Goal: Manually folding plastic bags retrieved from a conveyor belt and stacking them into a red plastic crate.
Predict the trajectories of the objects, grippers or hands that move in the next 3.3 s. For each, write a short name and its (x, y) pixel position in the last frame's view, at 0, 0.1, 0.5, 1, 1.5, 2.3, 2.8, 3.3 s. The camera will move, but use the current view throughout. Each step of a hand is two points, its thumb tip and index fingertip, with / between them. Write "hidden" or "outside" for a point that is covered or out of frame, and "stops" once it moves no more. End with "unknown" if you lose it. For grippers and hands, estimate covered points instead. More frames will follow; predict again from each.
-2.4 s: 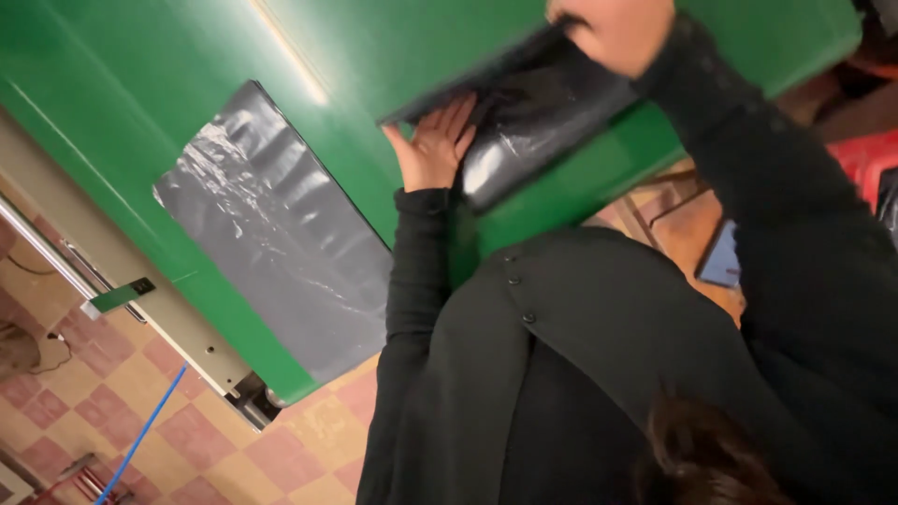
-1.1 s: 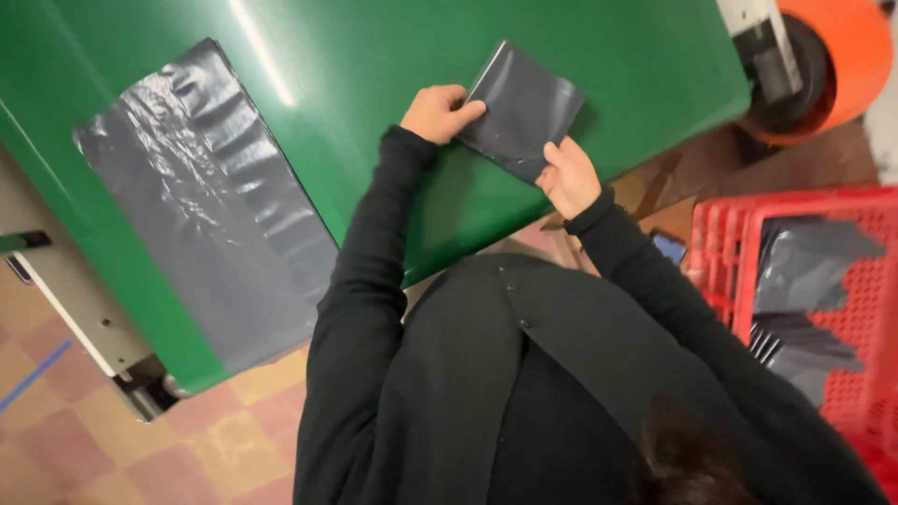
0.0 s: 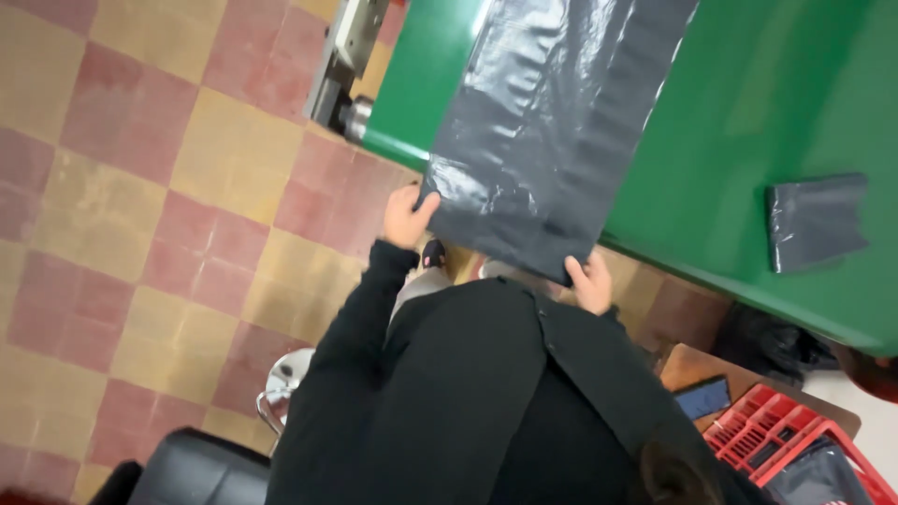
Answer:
dark gray plastic bag: (554, 126) (556, 131) (588, 45) (574, 27) (583, 42) (576, 69) (602, 117) (681, 164)
left hand: (438, 198)/(432, 202) (444, 206)/(438, 202) outside outside outside (512, 104)/(506, 96) (586, 77)/(588, 64) (680, 139)/(683, 115)
right hand: (572, 259)/(575, 249) (598, 269)/(612, 250) (768, 38)/(714, 44) outside (674, 4)/outside (542, 133)/(545, 89) (606, 146)/(605, 136) (700, 186)/(712, 174)

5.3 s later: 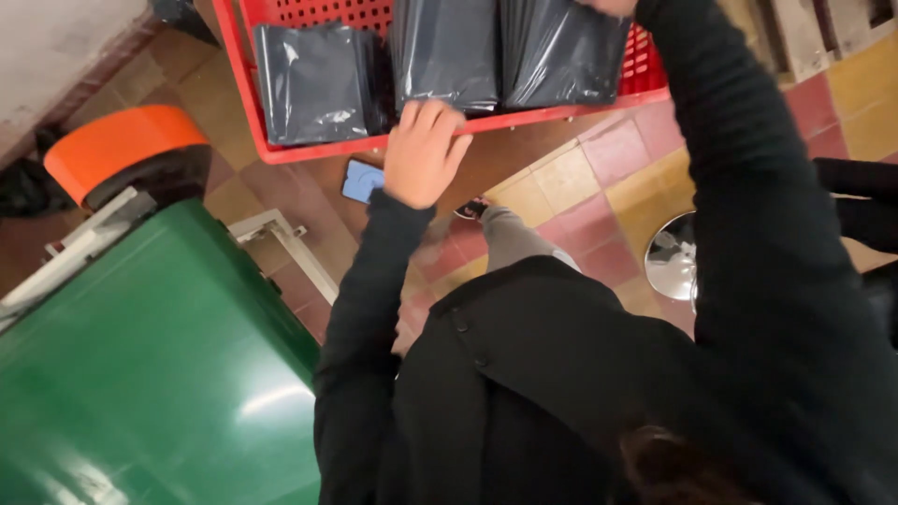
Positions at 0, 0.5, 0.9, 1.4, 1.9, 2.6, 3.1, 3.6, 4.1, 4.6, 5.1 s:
dark gray plastic bag: hidden hidden (130, 461) (130, 461) (255, 448) (211, 397) (207, 401) (221, 447) (225, 442) (234, 441) (242, 386)
left hand: (465, 138)/(455, 121) (493, 86)/(446, 26) unknown

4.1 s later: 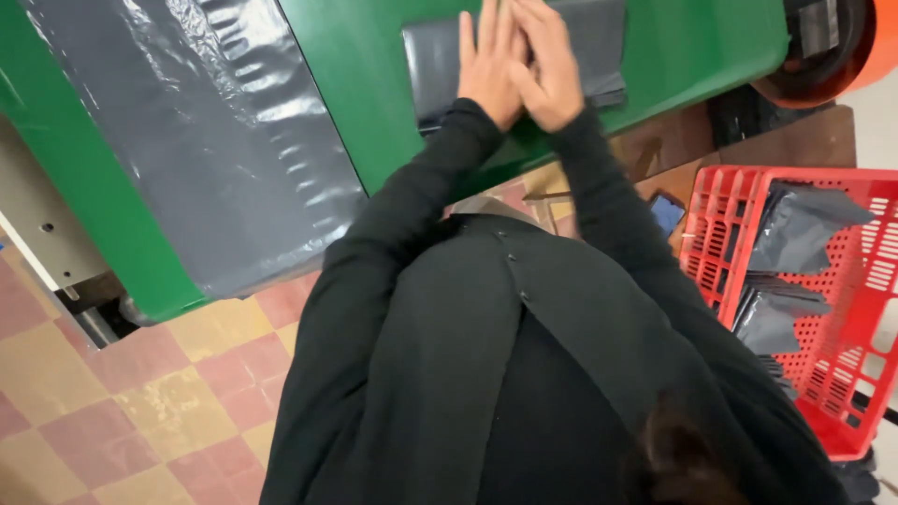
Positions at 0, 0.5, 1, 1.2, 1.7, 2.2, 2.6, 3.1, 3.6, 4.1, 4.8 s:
dark gray plastic bag: (516, 63) (504, 67) (538, 77) (553, 84) (483, 88) stops
dark gray plastic bag: (203, 133) (203, 133) (203, 133) (203, 133) (203, 133) (203, 183) (128, 132) (161, 62) (154, 80) (127, 149) (249, 128)
left hand: (522, 62)/(507, 9) (456, 144)/(438, 95) (487, 37)/(489, 92) (513, 72)/(496, 75) (355, 252)/(348, 256) (246, 293)/(253, 299) (46, 232)/(79, 211) (87, 68)/(42, 48) (65, 88)/(141, 66) (142, 203)/(71, 175) (211, 114)/(218, 103)
right hand: (513, 72)/(517, 24) (528, 91)/(555, 35) (564, 138)/(567, 138) (568, 131)/(571, 116) (446, 216)/(440, 210) (389, 248)/(393, 214) (335, 39)/(296, 75) outside (188, 11)/outside (277, 143)/(255, 137) (302, 144)/(292, 136)

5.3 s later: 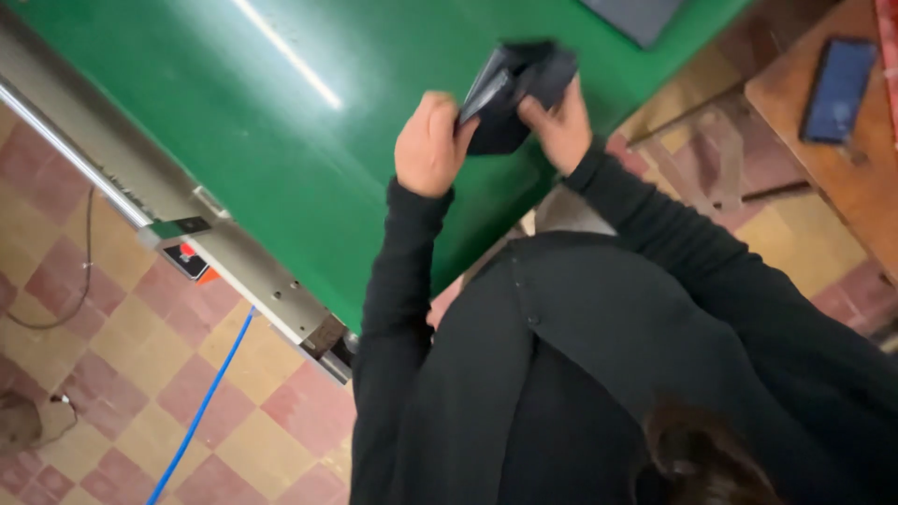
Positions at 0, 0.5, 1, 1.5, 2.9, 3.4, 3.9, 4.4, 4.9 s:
dark gray plastic bag: (634, 17) outside outside outside hidden hidden hidden hidden hidden
dark gray plastic bag: (512, 95) outside outside outside hidden hidden hidden hidden hidden
left hand: (470, 111)/(451, 103) outside outside outside (531, 120)/(479, 102) (665, 119)/(654, 39) outside outside outside
right hand: (526, 104)/(546, 66) outside outside outside outside (765, 10)/outside outside outside outside

